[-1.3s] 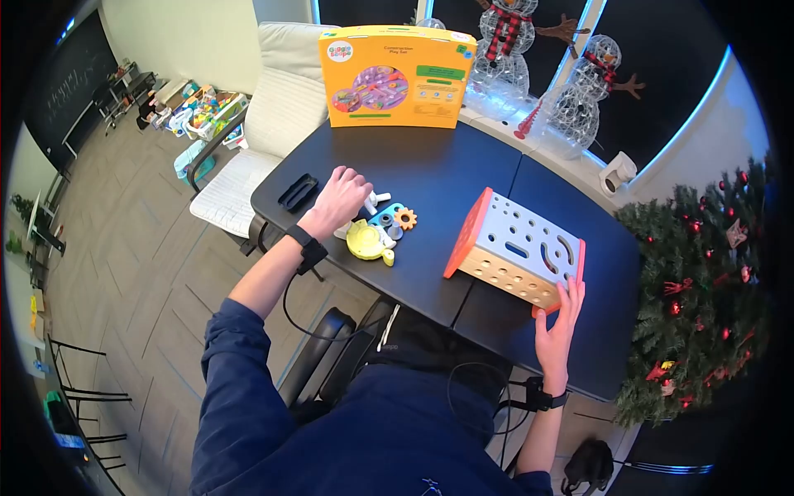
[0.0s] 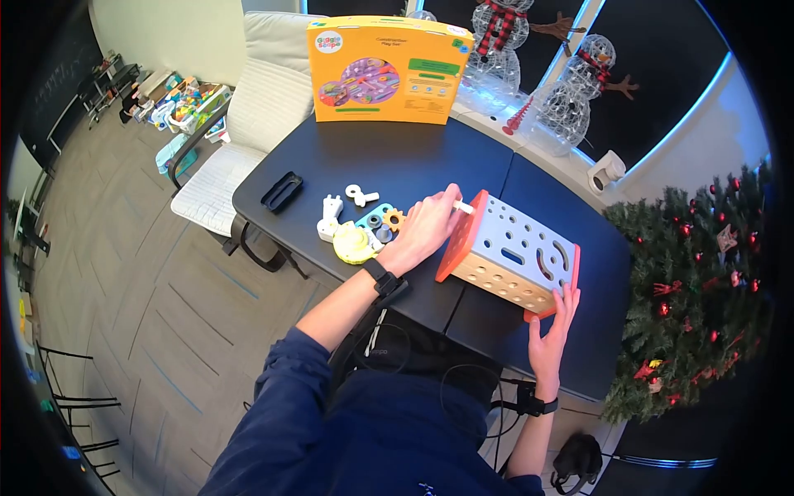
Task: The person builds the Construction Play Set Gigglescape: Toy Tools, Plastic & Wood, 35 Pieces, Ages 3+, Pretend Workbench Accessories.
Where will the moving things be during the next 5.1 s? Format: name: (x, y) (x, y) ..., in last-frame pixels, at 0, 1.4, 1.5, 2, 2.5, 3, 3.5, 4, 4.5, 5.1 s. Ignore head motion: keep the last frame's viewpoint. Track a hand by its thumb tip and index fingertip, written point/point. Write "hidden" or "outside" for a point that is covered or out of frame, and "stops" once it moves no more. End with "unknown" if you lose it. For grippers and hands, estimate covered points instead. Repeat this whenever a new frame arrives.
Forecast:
wooden toy toolbox with orange ends: (510, 255) (526, 280) (524, 286) (520, 290) (518, 287) (517, 286) (517, 284) (531, 285) stops
white toy bolt: (463, 207) (471, 261) (467, 265) (462, 271) (458, 276) (458, 276) (458, 276) hidden hidden hidden
white toy nut: (352, 191) (352, 191) (352, 191) (352, 191) (355, 192) (358, 192) (463, 198) (519, 269) (522, 268) (516, 278)
white toy bolt: (367, 198) (367, 198) (367, 198) (367, 198) (370, 198) (374, 198) (408, 204) (527, 226) stops
left hand: (457, 211)/(455, 197) (471, 228)/(466, 236) (469, 234)/(464, 250) (465, 258)/(460, 262) (386, 194)/(394, 186) (346, 195)/(359, 185) (453, 210)/(459, 185) (508, 281)/(518, 258) (514, 279)/(524, 256) (510, 290)/(523, 269)
right hand: (538, 318)/(554, 290) (585, 306)/(596, 285) (591, 303)/(601, 284) (592, 282)/(596, 270) (587, 283)/(594, 267) (578, 303)/(586, 285) (577, 297)/(583, 280) (577, 294)/(596, 273) (535, 300)/(529, 293) (520, 285)/(502, 284)

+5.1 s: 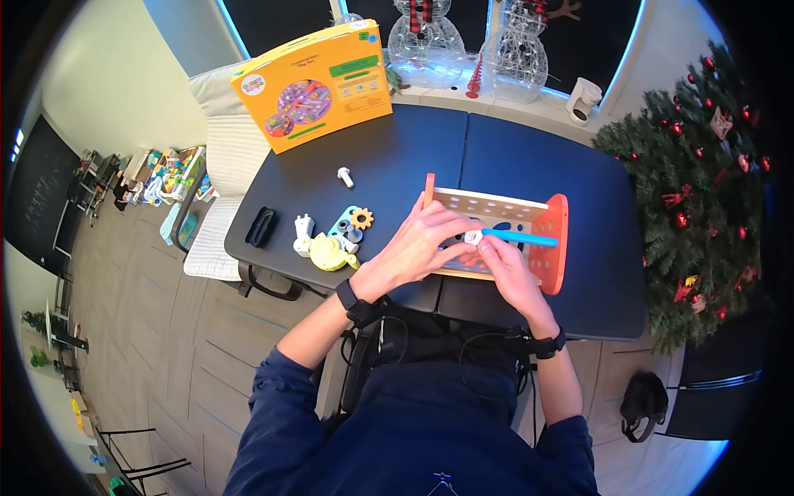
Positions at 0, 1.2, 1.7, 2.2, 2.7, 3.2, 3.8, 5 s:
white toy nut: (473, 237) (449, 244) (442, 248) stops
left hand: (470, 250)/(478, 225) (439, 221)/(427, 206) unknown
right hand: (481, 242)/(465, 247) (452, 250)/(455, 243) (447, 252)/(447, 246) stops

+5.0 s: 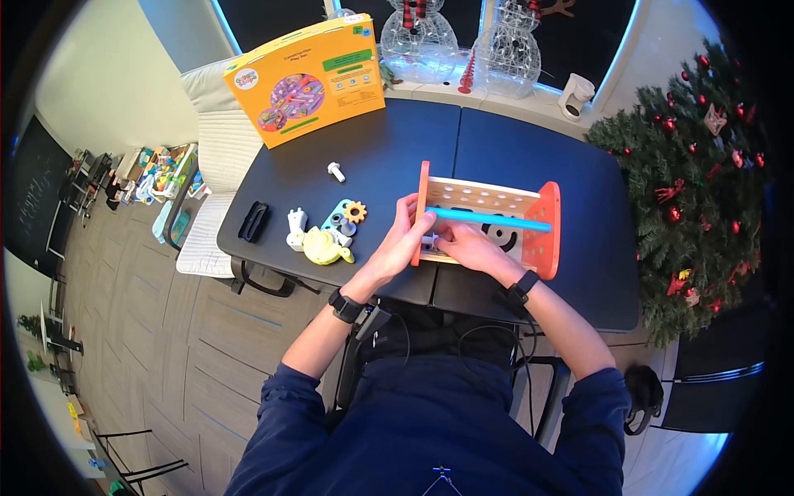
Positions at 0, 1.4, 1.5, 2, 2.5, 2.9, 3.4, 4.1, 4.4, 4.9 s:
right hand: (438, 240)/(440, 237) (436, 238)/(436, 237) (435, 239)/(435, 237) (436, 244)/(435, 234) (435, 242)/(434, 234) (433, 241)/(432, 232) (432, 244)/(430, 236) stops

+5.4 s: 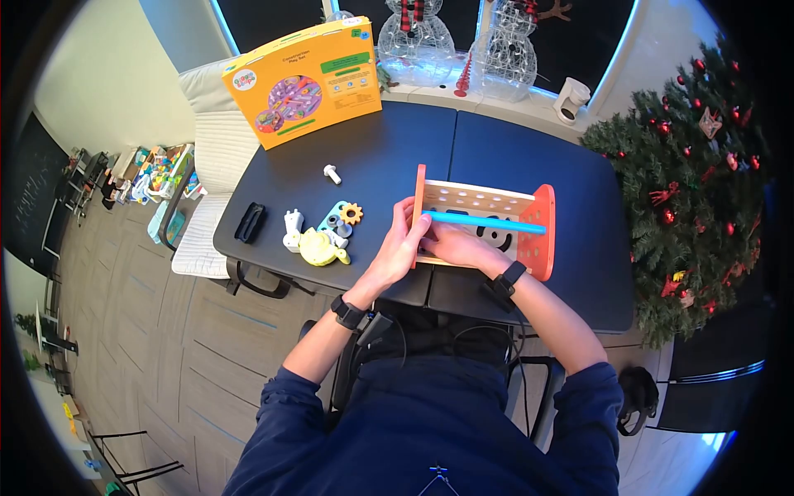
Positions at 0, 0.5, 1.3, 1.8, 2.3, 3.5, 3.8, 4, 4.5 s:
wooden toy toolbox with orange ends: (481, 225) (481, 225) (481, 226) (481, 225) (481, 224) (488, 203) (484, 208) (481, 211) (472, 208)
right hand: (422, 237)/(419, 231) (422, 243)/(418, 235) (421, 245)/(419, 237) (425, 244)/(421, 236) (422, 245)/(424, 236) (580, 212)/(561, 196) (542, 250)/(551, 212) (536, 254)/(545, 218) (522, 253)/(531, 226)

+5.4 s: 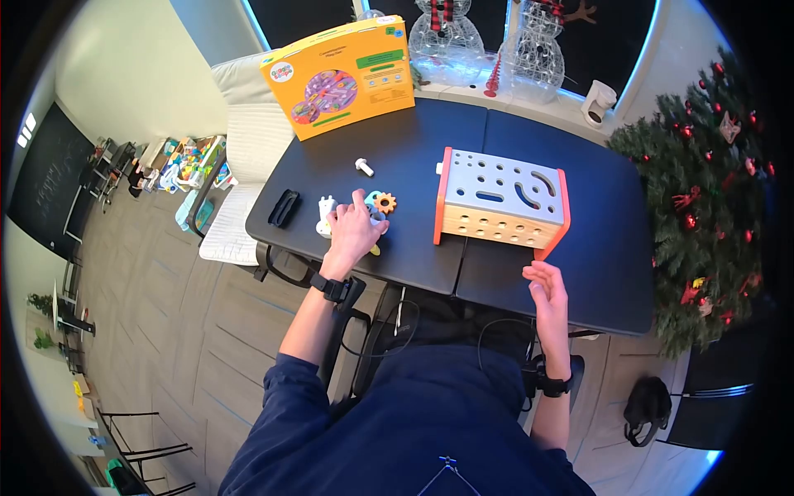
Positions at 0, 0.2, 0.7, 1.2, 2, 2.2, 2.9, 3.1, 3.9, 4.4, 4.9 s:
white toy bolt: (377, 219) (380, 221) (427, 251) (464, 288) (471, 287) (473, 287) (488, 265) (479, 262) (486, 255) (484, 238) (482, 236)
orange toy gear: (386, 202) (386, 202) (386, 202) (386, 202) hidden hidden (406, 205) (420, 232) (486, 247) (485, 247) (482, 240)
left hand: (385, 227)/(361, 196) (389, 225)/(361, 191) (428, 264)/(405, 215) (411, 226)/(407, 212) (390, 203)/(385, 200) (391, 203)/(387, 201) (405, 214)/(409, 198) (415, 233)/(426, 218) (472, 255)/(492, 238) (470, 255)/(493, 237) (479, 251)/(489, 189)
right hand: (534, 284)/(532, 265) (524, 286)/(519, 274) (485, 293)/(476, 275) (467, 297)/(454, 286) (470, 285)/(461, 270) (473, 287)/(462, 272) (492, 275)/(476, 265) (487, 272)/(469, 264) (487, 264)/(498, 243) (481, 256)/(488, 244) (484, 249)/(483, 232)

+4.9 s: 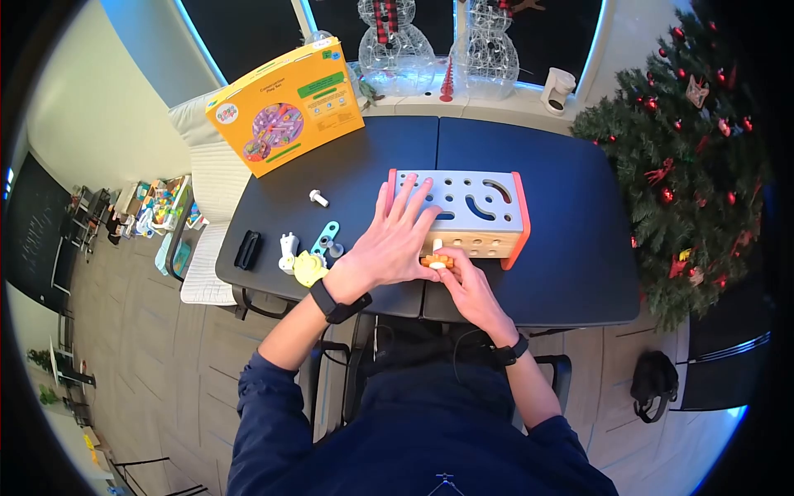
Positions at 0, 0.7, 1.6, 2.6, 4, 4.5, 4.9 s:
orange toy gear: (437, 262) (439, 255) (440, 244) (439, 237) stops
gray toy bolt: (335, 249) (335, 249) (335, 249) (342, 249) (475, 253) (477, 247) (473, 243)
left hand: (435, 273)/(436, 209) (436, 266)/(430, 215) (434, 251)/(431, 214) (341, 241)/(339, 241) (448, 274)/(456, 272) (449, 277)/(454, 269) (445, 275)/(451, 266)
right hand: (440, 270)/(438, 252) (444, 263)/(435, 250) (448, 253)/(440, 233) (448, 293)/(436, 275) (484, 266)/(492, 248) (484, 260)/(493, 230) (478, 257)/(488, 205)

